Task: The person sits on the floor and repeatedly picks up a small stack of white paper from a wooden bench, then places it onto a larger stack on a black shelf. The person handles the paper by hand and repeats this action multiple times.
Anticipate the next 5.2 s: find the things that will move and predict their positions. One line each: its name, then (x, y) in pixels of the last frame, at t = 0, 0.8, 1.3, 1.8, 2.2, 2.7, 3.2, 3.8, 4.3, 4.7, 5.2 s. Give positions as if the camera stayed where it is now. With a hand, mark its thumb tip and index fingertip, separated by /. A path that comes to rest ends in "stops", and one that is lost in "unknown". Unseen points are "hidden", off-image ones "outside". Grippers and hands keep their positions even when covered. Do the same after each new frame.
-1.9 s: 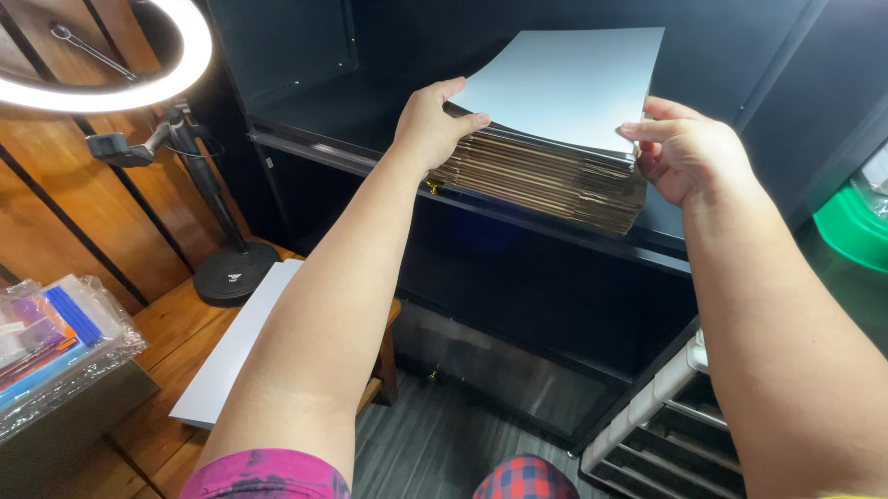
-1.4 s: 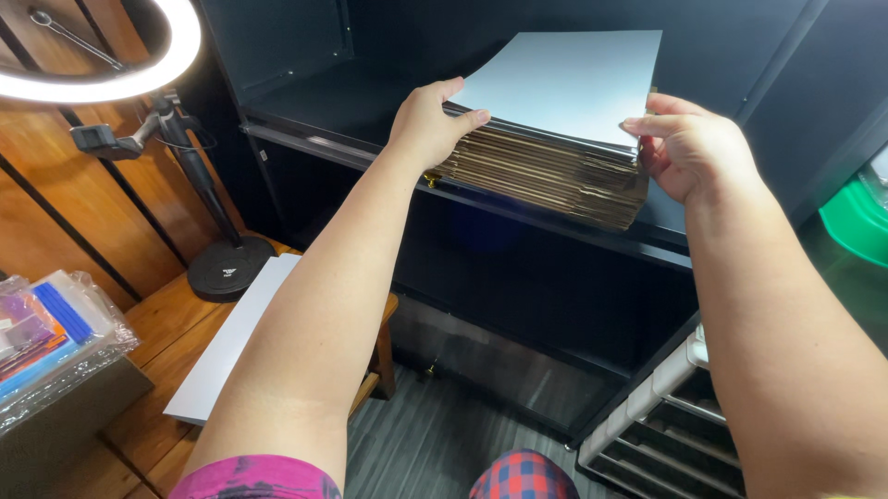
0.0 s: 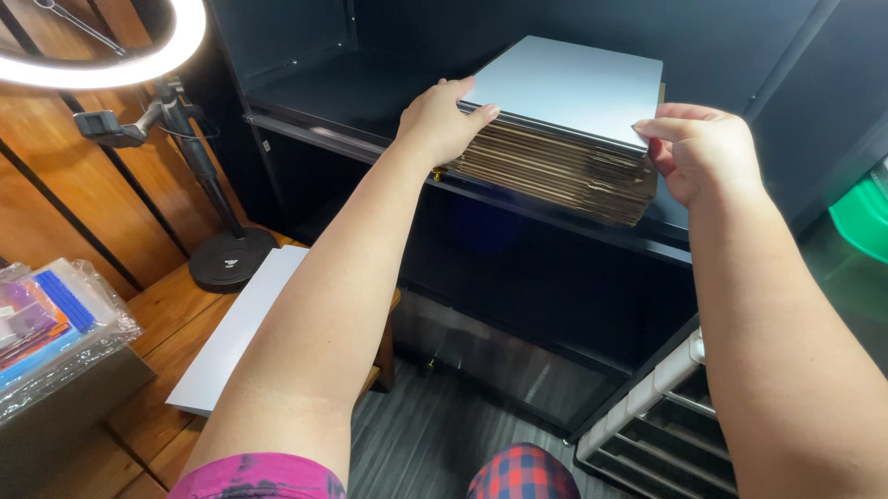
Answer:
white glossy paper sheet: (236, 330) (236, 330) (236, 330) (236, 330) (236, 330) (236, 330) (236, 330) (232, 353) (229, 346) (223, 350) (239, 348)
left hand: (494, 107)/(471, 77) (276, 345)/(260, 329) (203, 403)/(186, 394) (184, 406)/(154, 394) (207, 418)/(152, 393) (218, 418)/(151, 392) (218, 417)/(155, 391) (216, 416)/(154, 392) (212, 407)/(153, 394) (197, 393)/(142, 384) (189, 387)/(150, 382)
right hand: (637, 124)/(655, 111) (495, 280)/(502, 264) (342, 358)/(336, 350) (308, 406)/(308, 382) (308, 411)/(309, 382) (304, 442)/(312, 378) (311, 429)/(313, 378) (307, 420)/(313, 379) (304, 392)/(335, 370) (308, 398)/(317, 363) (313, 401)/(346, 361)

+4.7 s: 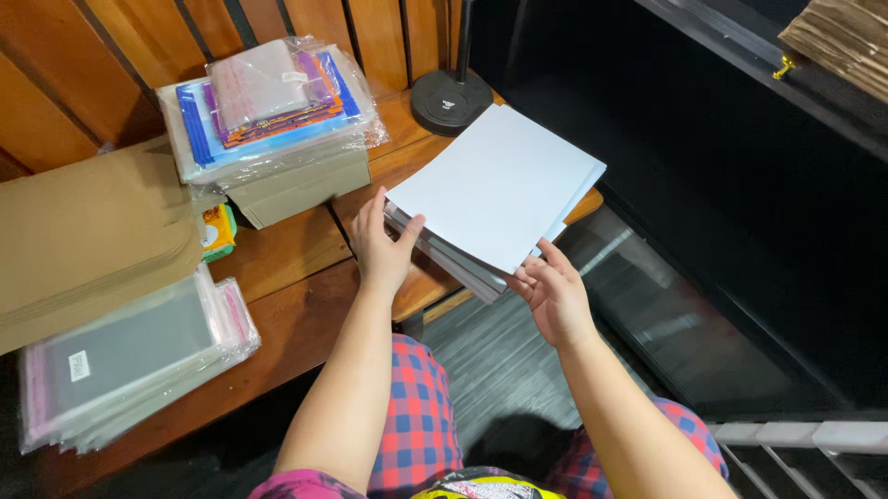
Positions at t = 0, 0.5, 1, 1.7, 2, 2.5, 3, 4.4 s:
left hand: (423, 216)/(381, 189) (415, 207)/(384, 190) (425, 219)/(402, 204) (447, 241)/(430, 219) (451, 240)/(446, 219) (450, 241)/(448, 221) (450, 240)/(449, 222) (471, 247)/(434, 216)
right hand: (523, 263)/(530, 235) (512, 267)/(544, 245) (535, 268)/(562, 237) (558, 255)/(573, 220) (547, 245)/(548, 233) (550, 247)/(551, 230) (551, 246)/(553, 228) (570, 231)/(566, 224)

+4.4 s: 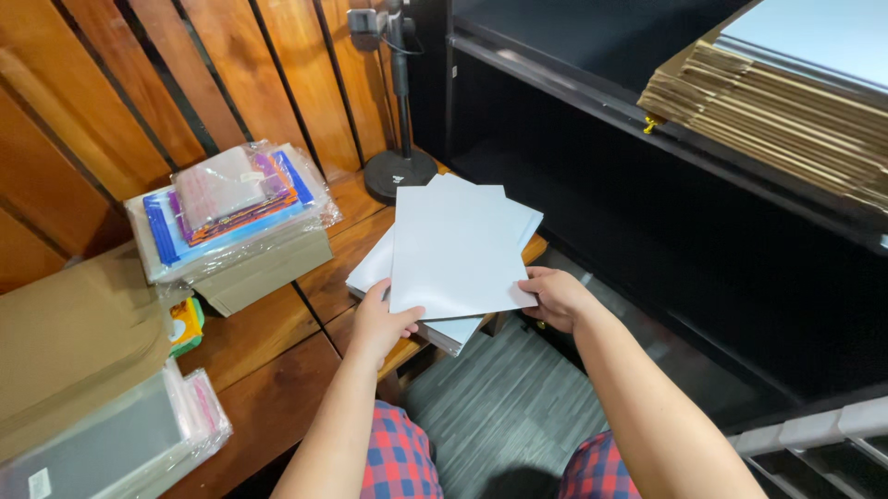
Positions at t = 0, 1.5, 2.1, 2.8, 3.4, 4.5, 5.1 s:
white glossy paper sheet: (457, 249) outside outside outside outside outside outside
left hand: (424, 309)/(389, 284) (727, 68)/outside (830, 28)/outside (819, 46)/outside (812, 51)/(770, 8) (769, 45)/(755, 24) (582, 287)/(578, 264)
right hand: (516, 280)/(513, 274) outside outside outside outside outside unknown

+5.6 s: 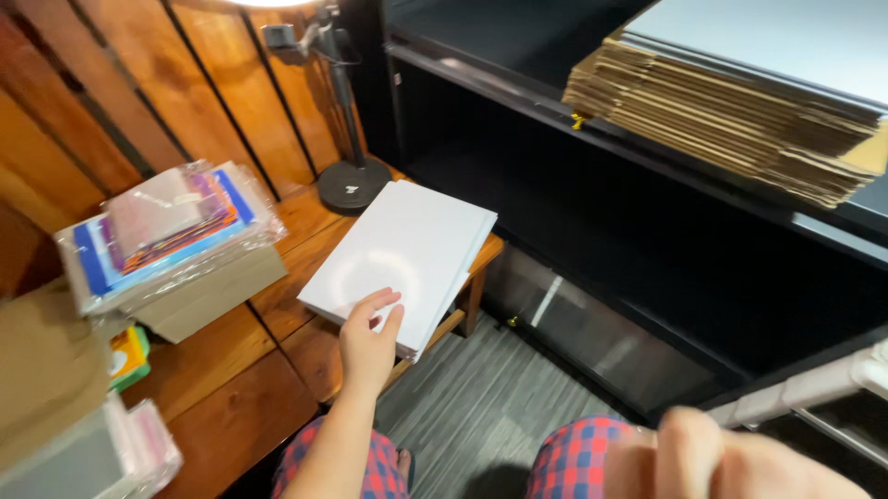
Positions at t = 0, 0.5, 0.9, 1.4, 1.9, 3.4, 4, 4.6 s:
white glossy paper sheet: (400, 258) (400, 258) (400, 258) (400, 258) (400, 258) (377, 257) (383, 260) (388, 265)
left hand: (402, 309)/(400, 297) (307, 309)/(296, 299) (335, 320)/(296, 285) (341, 318)/(302, 281) (349, 322)/(301, 282) (335, 312)/(290, 283) (312, 284)/(297, 275) (324, 296)/(310, 286)
right hand: (741, 489)/outside (446, 306)/(448, 293) (398, 356)/(412, 314) (399, 349)/(417, 310) (397, 347)/(417, 311) (400, 328)/(415, 315) (416, 331)/(449, 309) (439, 338)/(461, 304)

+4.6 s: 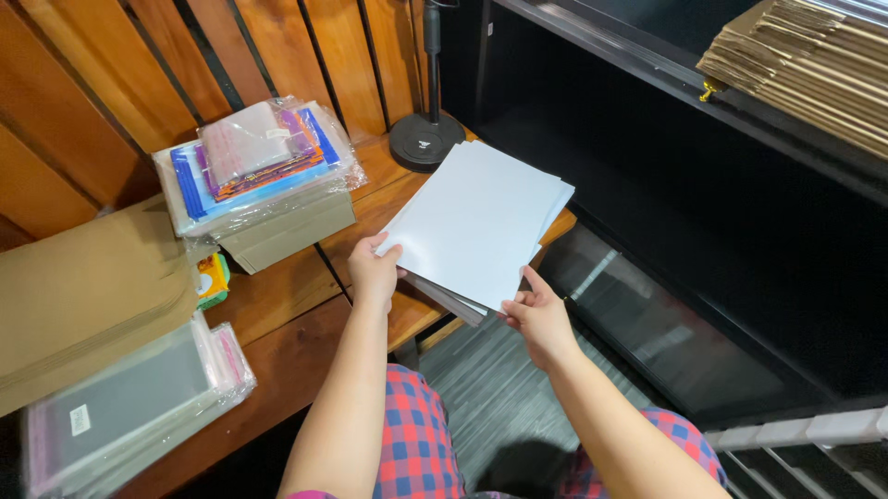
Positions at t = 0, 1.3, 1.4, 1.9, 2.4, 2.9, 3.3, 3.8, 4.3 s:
white glossy paper sheet: (475, 223) (472, 220) (473, 220) (471, 219) (471, 218) (470, 218) (473, 216) (468, 216) (484, 167)
left hand: (397, 248)/(383, 236) (422, 265)/(415, 248) (422, 265)/(414, 249) (422, 265)/(415, 249) (422, 265)/(416, 249) (422, 266)/(415, 250) (422, 264)/(389, 248) (449, 281)/(397, 229) (443, 254)/(389, 187)
right hand: (504, 305)/(528, 274) (516, 262)/(520, 248) (516, 263)/(520, 249) (517, 265)/(520, 250) (517, 266)/(522, 249) (516, 265)/(521, 249) (542, 257)/(545, 245) (527, 265)/(532, 243) (547, 229)/(552, 195)

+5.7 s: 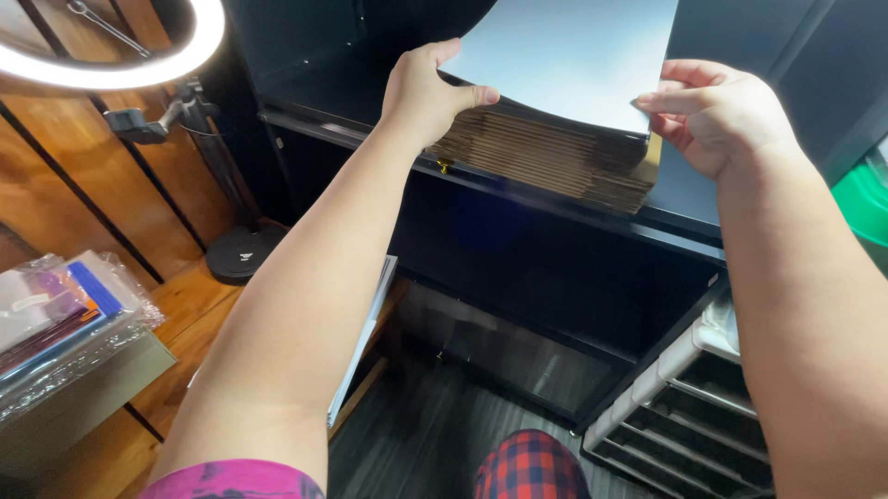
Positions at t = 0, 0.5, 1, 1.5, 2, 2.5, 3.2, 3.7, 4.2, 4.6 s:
white glossy paper sheet: (569, 53) (579, 62) (577, 70) (577, 76) (574, 79) (565, 81) (565, 81) (565, 81) hidden hidden
left hand: (500, 94)/(457, 41) (515, 97)/(475, 53) (513, 102)/(476, 64) (516, 104)/(474, 69) (498, 100)/(471, 76) (425, 167)/(428, 157) (228, 394)/(215, 385) (218, 396)/(179, 384) stops
right hand: (638, 102)/(647, 69) (642, 106)/(646, 80) (641, 110)/(643, 87) (644, 108)/(655, 92) (643, 110)/(656, 94) (636, 148)/(641, 139) (378, 333)/(369, 325) (318, 415)/(331, 372) (308, 419)/(328, 368) (307, 417)/(326, 370)

